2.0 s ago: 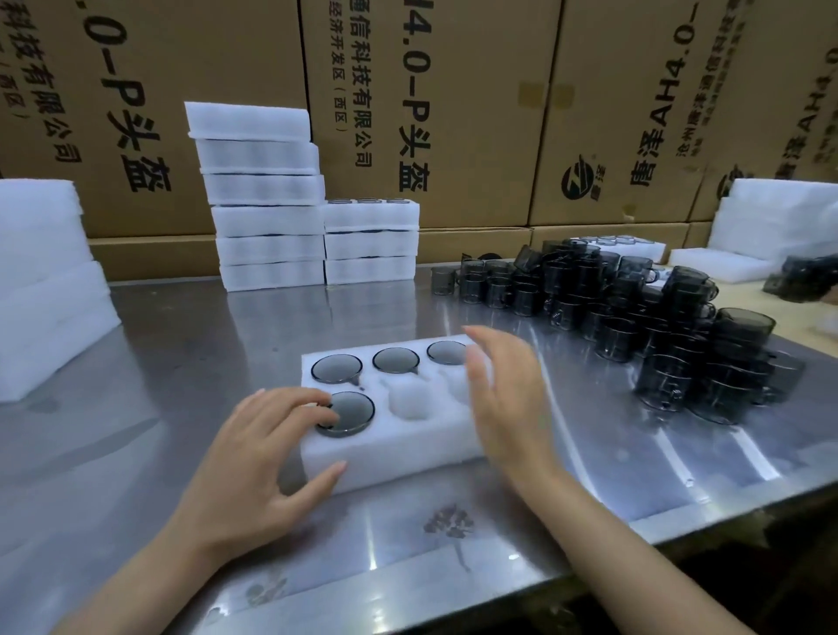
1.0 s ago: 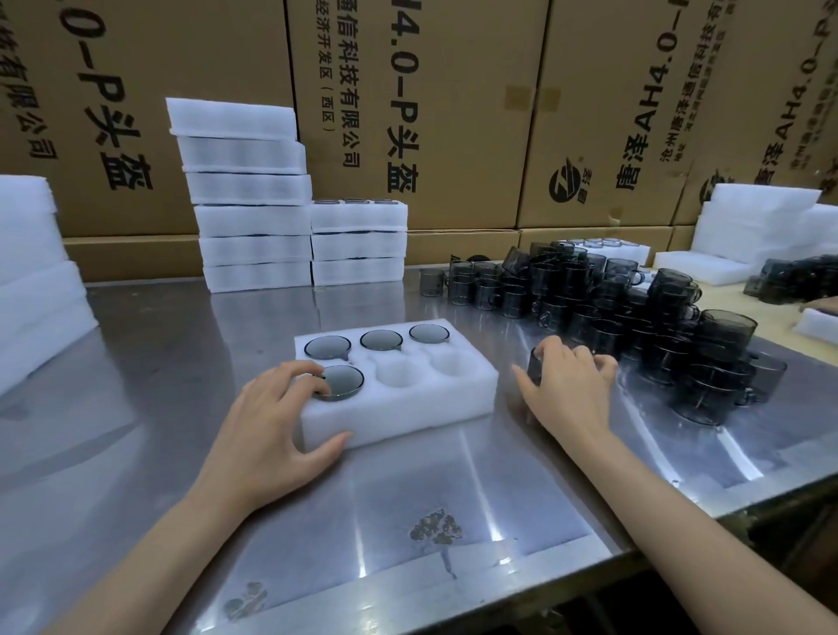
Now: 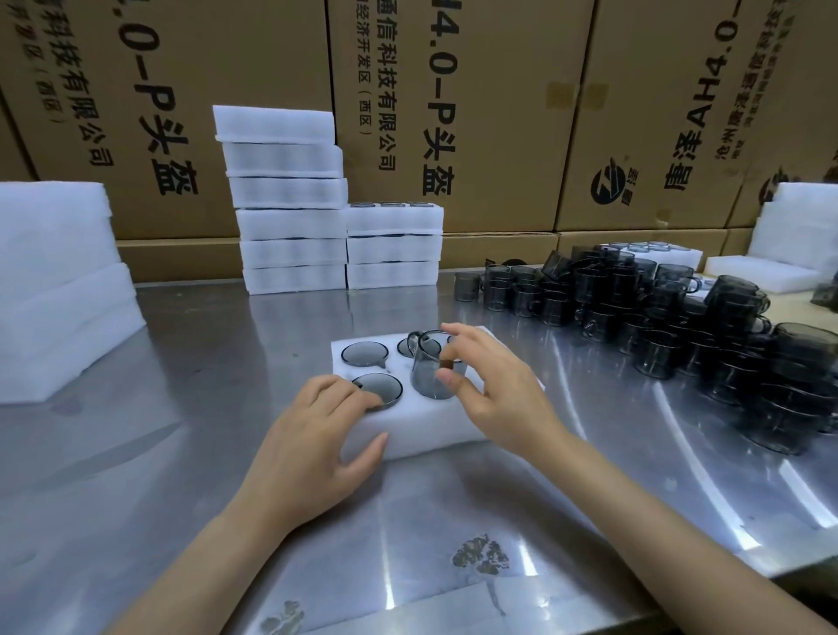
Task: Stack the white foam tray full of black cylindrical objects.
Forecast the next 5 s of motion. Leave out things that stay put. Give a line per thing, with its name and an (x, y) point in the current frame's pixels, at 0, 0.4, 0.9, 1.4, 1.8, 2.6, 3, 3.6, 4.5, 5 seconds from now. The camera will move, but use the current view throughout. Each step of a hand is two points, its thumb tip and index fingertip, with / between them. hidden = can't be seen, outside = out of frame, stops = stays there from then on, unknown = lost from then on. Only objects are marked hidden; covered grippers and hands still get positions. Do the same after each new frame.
smoky black glass cup: (436, 365) (440, 372) (443, 380) stops
smoky black glass cup: (657, 354) (657, 354) (657, 354) (657, 354) (643, 349) (570, 329) (500, 354) (486, 369) (488, 384) (486, 381)
left hand: (382, 432)/(375, 409) (381, 431)/(379, 406) (425, 444)/(423, 391) (417, 436)/(424, 392) (404, 417)/(410, 392) (424, 433)/(392, 374) (420, 420)/(394, 378) (408, 397)/(395, 379) (488, 437)/(469, 396) (371, 381)/(318, 337)
right hand: (444, 368)/(445, 370) (443, 380)/(436, 367) (432, 404)/(428, 350) (485, 352)/(474, 325) (621, 358)/(636, 332) (562, 317)/(578, 340) (497, 354)/(518, 370) (463, 377)/(495, 384) (501, 381)/(469, 356) (520, 359)/(511, 403)

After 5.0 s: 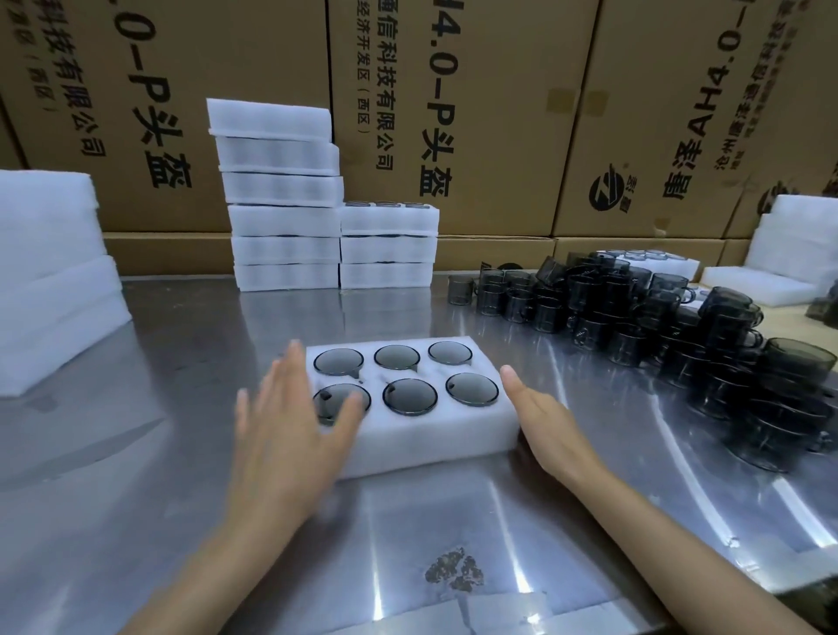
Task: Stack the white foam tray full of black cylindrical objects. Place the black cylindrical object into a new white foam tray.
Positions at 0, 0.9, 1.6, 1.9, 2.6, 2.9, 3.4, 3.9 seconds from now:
white foam tray: (407, 405) (415, 314) (396, 169) (387, 187) stops
smoky black glass cup: (410, 397) (411, 295) (387, 154) (378, 168) stops
smoky black glass cup: (471, 389) (471, 313) (432, 159) (419, 172) stops
left hand: (352, 387)/(300, 339) (371, 322)/(364, 306) (343, 337)/(360, 324) (354, 331)/(348, 315) (344, 305)/(344, 310) (340, 332)/(351, 317) (369, 320)/(351, 314) (334, 318)/(347, 311)
right hand: (505, 369)/(497, 412) (438, 327)/(433, 337) (407, 157)/(413, 179) (394, 165)/(401, 191) (374, 197)/(382, 216) (394, 205)/(418, 202) (388, 230)/(409, 213) (342, 317)/(349, 295)

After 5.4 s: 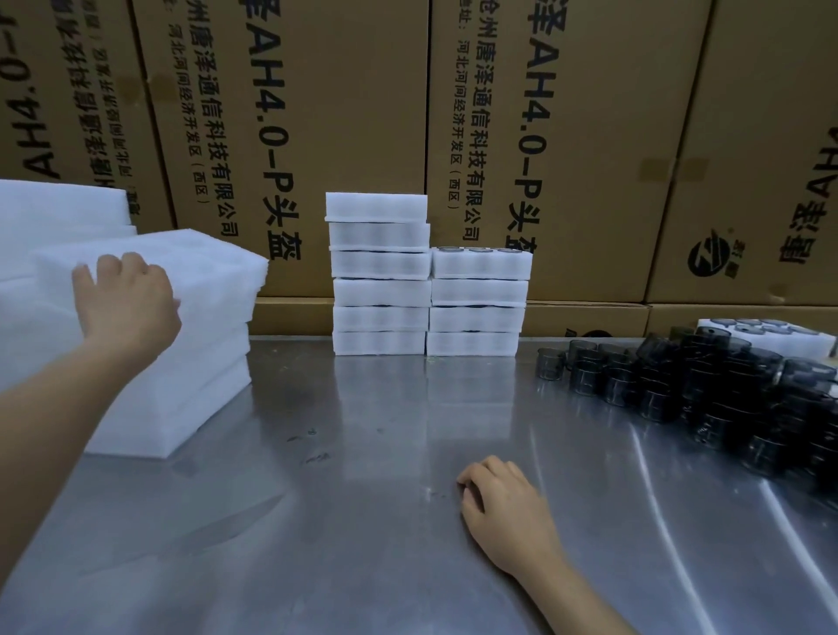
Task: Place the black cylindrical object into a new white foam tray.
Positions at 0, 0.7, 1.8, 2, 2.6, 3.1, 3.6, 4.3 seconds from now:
white foam tray: (157, 272) (492, 535) (525, 546) (532, 541) (523, 537) (529, 536) stops
smoky black glass cup: hidden hidden (682, 364) (656, 364) (467, 438) (453, 465) (458, 466) (455, 481)
left hand: (162, 289)/(136, 281) (436, 582)/(416, 581) (431, 475)/(435, 438) (432, 474)/(436, 438) (432, 444)/(436, 419) (439, 445)/(456, 431) (443, 446)/(448, 426) (442, 490)/(452, 476)
right hand: (464, 475)/(457, 467) (617, 452)/(599, 441) (671, 380)/(693, 379) (654, 359)/(665, 364) (492, 449)/(474, 443) (491, 478)/(472, 481) (524, 471)/(465, 423) (483, 490)/(457, 464)

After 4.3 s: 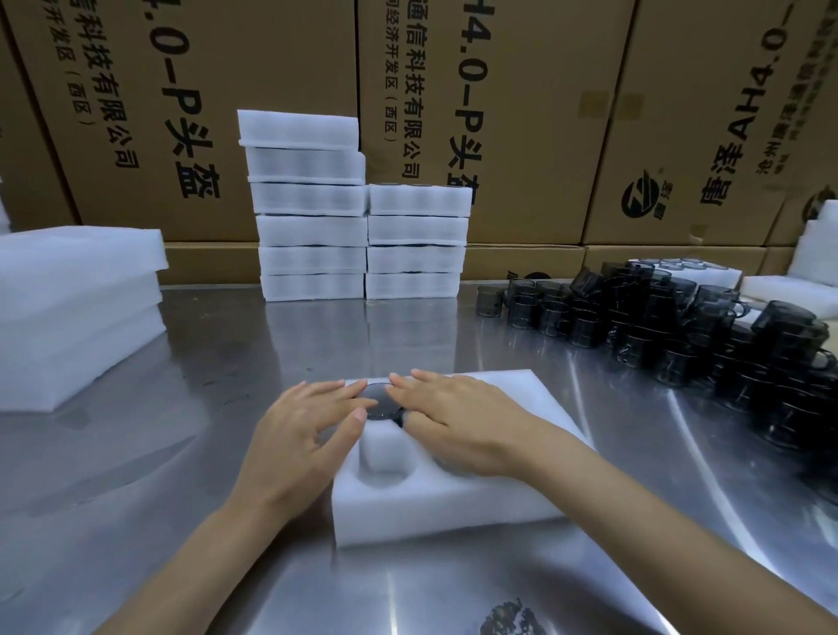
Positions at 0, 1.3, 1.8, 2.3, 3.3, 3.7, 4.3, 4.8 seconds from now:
smoky black glass cup: (635, 347) (627, 361) (597, 386) (462, 355) (446, 393) stops
left hand: (360, 409)/(377, 399) (364, 414)/(383, 393) (366, 414)/(378, 392) (361, 412)/(378, 391) (445, 427)/(449, 361) (448, 439)/(452, 392) (356, 386)/(358, 361) (358, 389)/(366, 368)
right hand: (407, 409)/(384, 389) (608, 346)/(620, 353) (579, 378)/(593, 388) (464, 361)/(454, 308) (479, 400)/(448, 354) (467, 407)/(439, 374) (644, 328)/(660, 311) (672, 337)/(685, 317)

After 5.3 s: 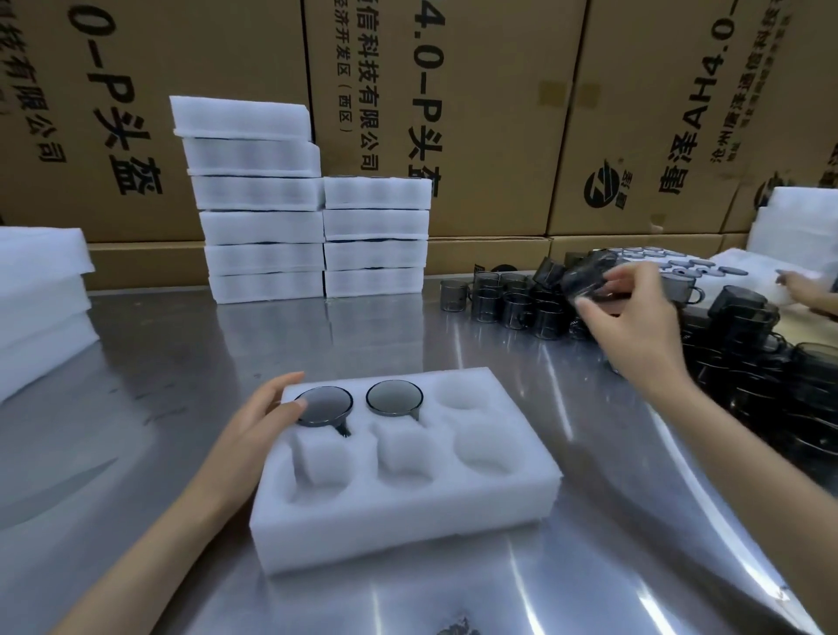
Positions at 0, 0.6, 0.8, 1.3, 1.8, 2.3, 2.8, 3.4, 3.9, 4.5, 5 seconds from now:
smoky black glass cup: (592, 279) (459, 373) (460, 381) (462, 382) (459, 392) stops
smoky black glass cup: hidden (633, 359) (633, 359) (633, 359) (633, 359) (633, 359) (627, 360) (527, 329) (294, 457) (298, 470) (306, 478)
left hand: (308, 399)/(313, 373) (302, 396)/(306, 374) (310, 396)/(307, 376) (376, 383)/(378, 328) (442, 436)/(465, 396) (401, 395)/(417, 394) (263, 396)/(287, 392) (263, 404)/(276, 400) (263, 408)/(277, 395) (253, 427)/(278, 385) (264, 536)/(302, 485)
right hand: (578, 295)/(601, 279) (478, 373)/(464, 381) (479, 378)/(464, 390) (514, 368)/(482, 329) (496, 388)/(458, 378) (573, 365)/(585, 338) (599, 363)/(618, 348) (531, 333)/(526, 334) (283, 477)/(312, 375) (274, 499)/(305, 394) (304, 514)/(310, 453)

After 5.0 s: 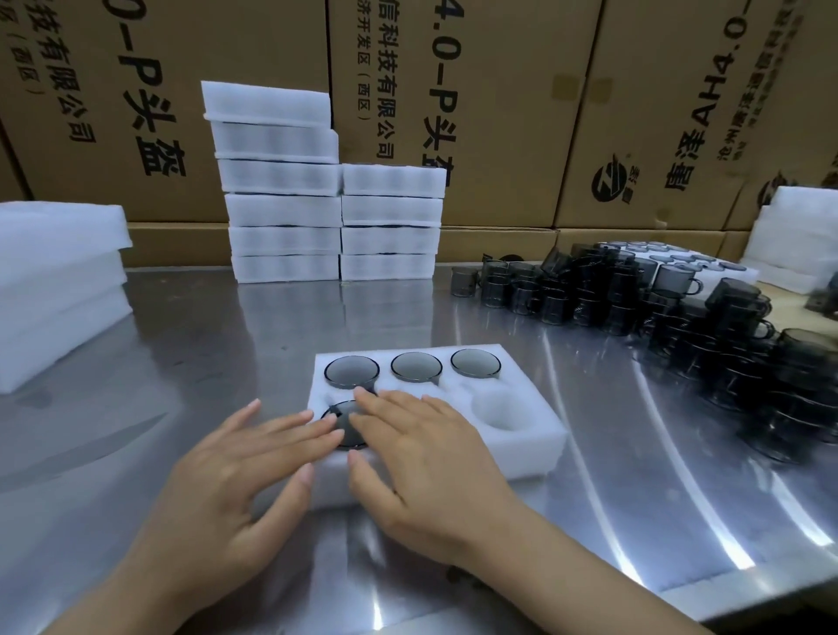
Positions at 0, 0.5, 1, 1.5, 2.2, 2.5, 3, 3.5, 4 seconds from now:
smoky black glass cup: (681, 354) (681, 354) (680, 357) (613, 354) (546, 352) (423, 393) (427, 405) (433, 408) (433, 417)
left hand: (320, 465)/(344, 431) (270, 414)/(303, 382) (302, 390)/(331, 377) (300, 392)/(329, 382) (300, 392)/(327, 383) (298, 391)/(324, 384) (284, 383)/(306, 366) (404, 475)/(423, 394) (400, 480)/(414, 428)
right hand: (347, 454)/(346, 408) (553, 330)/(545, 313) (652, 357)/(662, 343) (602, 351)/(601, 338) (530, 321)/(540, 316) (393, 360)/(408, 353) (389, 378)/(409, 343) (440, 425)/(431, 368) (428, 455)/(422, 412)

